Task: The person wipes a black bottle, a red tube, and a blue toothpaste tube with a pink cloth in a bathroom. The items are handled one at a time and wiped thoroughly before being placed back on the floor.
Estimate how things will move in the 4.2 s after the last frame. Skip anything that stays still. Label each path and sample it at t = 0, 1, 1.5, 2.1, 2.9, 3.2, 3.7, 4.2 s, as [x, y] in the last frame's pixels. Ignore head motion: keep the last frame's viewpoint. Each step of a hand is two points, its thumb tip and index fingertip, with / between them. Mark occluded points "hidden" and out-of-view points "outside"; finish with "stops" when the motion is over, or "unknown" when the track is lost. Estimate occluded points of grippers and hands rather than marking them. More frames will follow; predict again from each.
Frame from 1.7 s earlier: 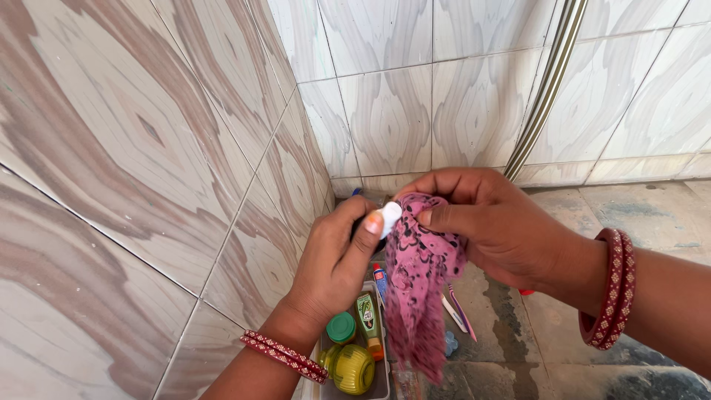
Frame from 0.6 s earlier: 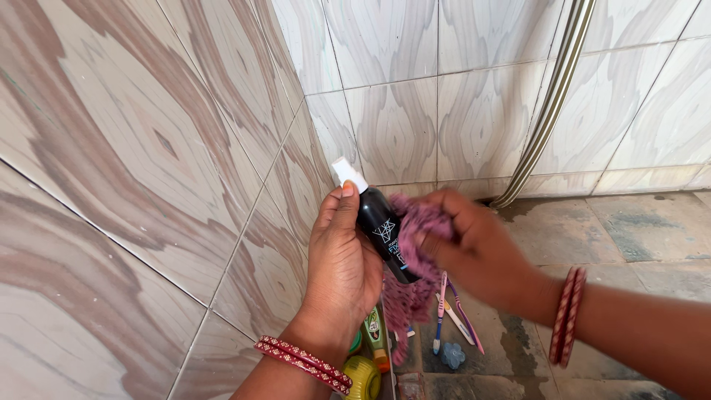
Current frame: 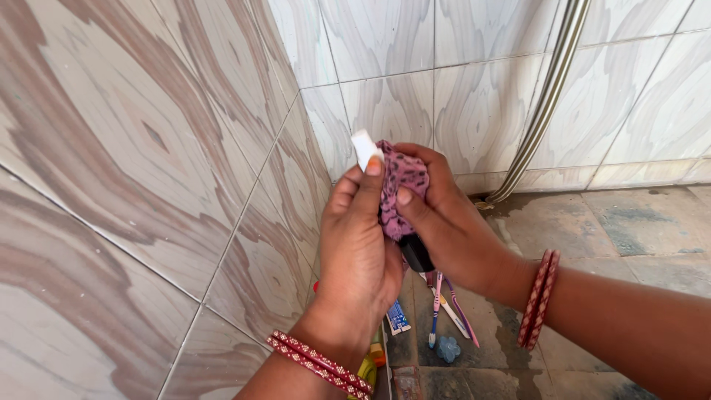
black spray bottle with white nozzle: [394, 209] [381, 234] [364, 227] [363, 242] [356, 208] [350, 225] [378, 236] [355, 218]
pink patterned cloth: [402, 191] [388, 260] [390, 246] [411, 307] [397, 265] [399, 291] [407, 274] [414, 248]
left hand: [368, 166]/[377, 171] [340, 151]/[334, 156] [329, 141]/[323, 161] [310, 125]/[328, 140] [371, 115]/[337, 159] [362, 132]/[343, 168] [397, 162]/[371, 185] [325, 157]/[315, 182]
right hand: [400, 191]/[393, 151] [409, 250]/[382, 194] [382, 282]/[385, 202] [413, 289]/[360, 239] [386, 285]/[375, 206] [393, 304]/[351, 256] [399, 280]/[384, 263] [400, 263]/[391, 252]

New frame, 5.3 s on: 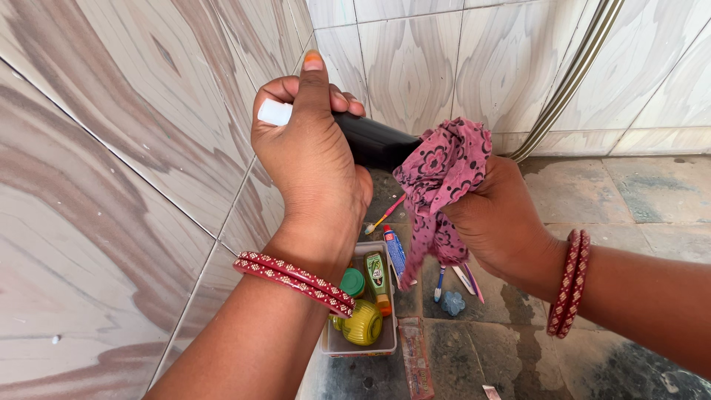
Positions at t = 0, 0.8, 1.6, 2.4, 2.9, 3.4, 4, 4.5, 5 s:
black spray bottle with white nozzle: [361, 138] [358, 154] [406, 162] [407, 144] [409, 171] [410, 118] [391, 160] [423, 210] [439, 162]
pink patterned cloth: [441, 183] [453, 159] [459, 202] [437, 186] [450, 254] [466, 182] [467, 139] [437, 133] [453, 106]
left hand: [312, 55]/[307, 90] [305, 64]/[301, 98] [407, 59]/[411, 71] [404, 94]/[381, 46] [409, 105]/[383, 2] [471, 115]/[460, 107] [423, 159]/[409, 154] [467, 217]/[465, 185] [480, 188]/[475, 172]
right hand: [421, 192]/[416, 181] [434, 157]/[429, 138] [410, 235]/[395, 196] [389, 219]/[401, 141] [430, 246]/[392, 188] [422, 223]/[436, 202] [428, 151]/[438, 121] [429, 154]/[408, 100] [462, 78]/[473, 47]

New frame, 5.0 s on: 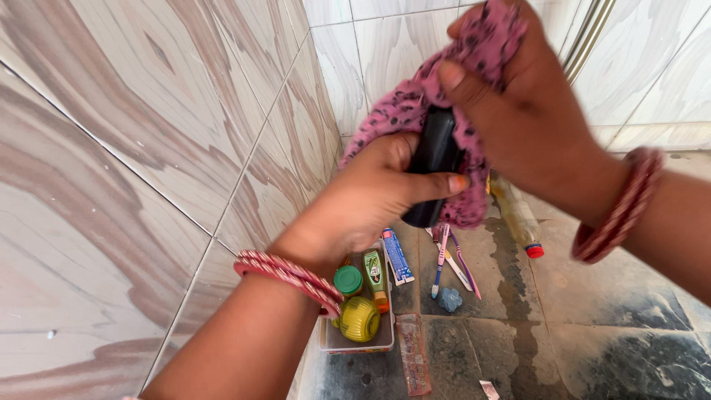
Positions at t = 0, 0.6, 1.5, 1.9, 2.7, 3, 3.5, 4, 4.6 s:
black spray bottle with white nozzle: [433, 156] [399, 177] [396, 173] [392, 185] [409, 176] [425, 170] [415, 188] [416, 183] [368, 234]
pink patterned cloth: [444, 100] [432, 151] [445, 194] [437, 208] [446, 181] [468, 207] [447, 175] [455, 199] [436, 199]
left hand: [473, 179]/[468, 165] [424, 214]/[414, 183] [404, 212]/[382, 182] [402, 217]/[395, 184] [407, 218]/[397, 182] [414, 208]/[394, 164] [420, 222]/[411, 185] [417, 220]/[401, 175] [376, 243]/[380, 218]
right hand: [452, 72]/[463, 41] [416, 157]/[407, 105] [425, 147]/[426, 120] [424, 158]/[411, 122] [444, 141]/[430, 105] [450, 126]/[452, 105] [443, 149]/[431, 124] [433, 140]/[434, 129] [413, 151]/[423, 148]

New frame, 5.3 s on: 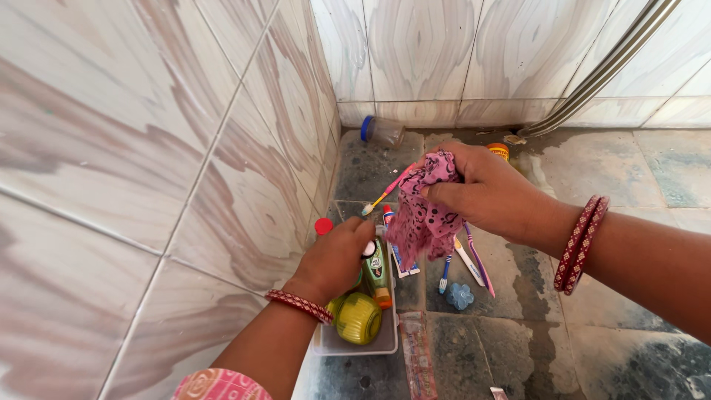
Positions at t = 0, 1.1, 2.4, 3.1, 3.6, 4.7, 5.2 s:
black spray bottle with white nozzle: [367, 251] [372, 271] stops
pink patterned cloth: [425, 211] [442, 182] [460, 167] [436, 191] [459, 193] [515, 132] [460, 168]
left hand: [358, 253]/[366, 240] [432, 210]/[418, 166] [448, 134]/[435, 148] [455, 135]/[455, 132] [459, 154]/[447, 145] [421, 183]/[418, 179] [419, 178]/[416, 175]
right hand: [426, 195]/[423, 186] [440, 147]/[423, 148] [488, 80]/[467, 78] [440, 179]/[431, 156] [470, 194]/[464, 193] [552, 106]/[536, 106] [466, 147]/[471, 140]

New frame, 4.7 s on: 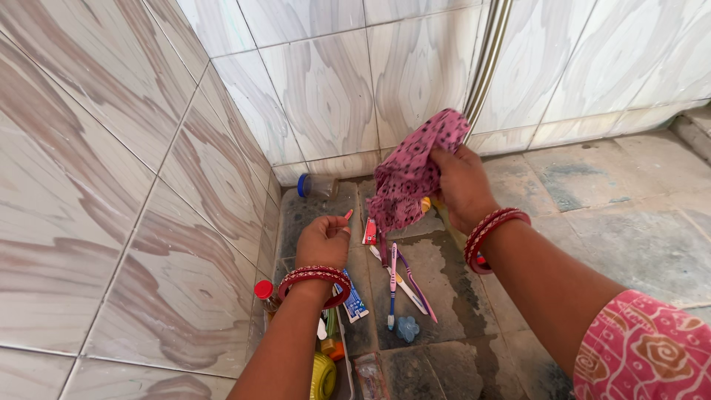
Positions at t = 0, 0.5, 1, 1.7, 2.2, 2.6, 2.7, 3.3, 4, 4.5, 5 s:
pink patterned cloth: [413, 172] [383, 207] [369, 235] [360, 267] [349, 269] [371, 170] [382, 149] [339, 149] [351, 183] [363, 153] [330, 168]
small red toothpaste tube: [370, 231] hidden hidden [347, 236] [332, 207] [302, 148] [300, 143] [303, 140] [295, 118] [305, 119] [260, 126]
left hand: [347, 229]/[345, 225] [342, 226]/[341, 222] [322, 212]/[326, 207] [311, 232]/[314, 230] [324, 244]/[324, 233] [284, 134]/[292, 141] [272, 125]/[279, 133] [290, 130]/[299, 132] [263, 108]/[284, 113] [275, 106]/[295, 135] [233, 108]/[249, 92]
right hand: [435, 147]/[424, 148] [384, 188]/[388, 180] [374, 219]/[375, 204] [362, 257]/[358, 243] [345, 256]/[330, 241] [376, 130]/[367, 112] [396, 114]/[387, 93] [339, 136]/[349, 134] [349, 123]/[339, 126] [350, 103]/[363, 133] [338, 122]/[309, 116]

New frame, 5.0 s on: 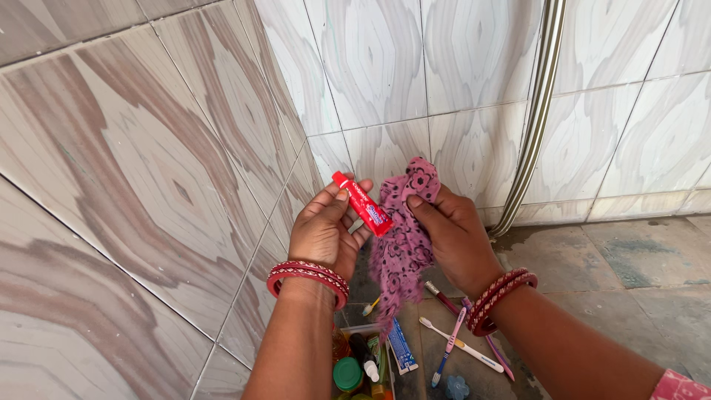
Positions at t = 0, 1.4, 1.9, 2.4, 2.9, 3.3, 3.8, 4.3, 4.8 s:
pink patterned cloth: [404, 233] [382, 253] [418, 237] [409, 233] [420, 254] [424, 254] [424, 239] [427, 248] [436, 231]
small red toothpaste tube: [364, 204] [362, 208] [399, 239] [374, 243] [367, 246] [382, 221] [381, 221] [388, 206] [393, 231]
left hand: [343, 190]/[354, 179] [346, 198]/[369, 194] [385, 207]/[403, 191] [367, 212]/[381, 221] [364, 207]/[386, 256] [374, 197]/[384, 228] [378, 213]/[387, 233] [363, 235]/[371, 196] [398, 236]/[402, 231]
right hand: [413, 203]/[393, 197] [377, 243]/[372, 229] [408, 182]/[410, 173] [403, 197]/[391, 177] [392, 209]/[373, 200] [387, 193]/[383, 201] [394, 182]/[388, 188] [396, 181]/[392, 198] [405, 190]/[392, 189]

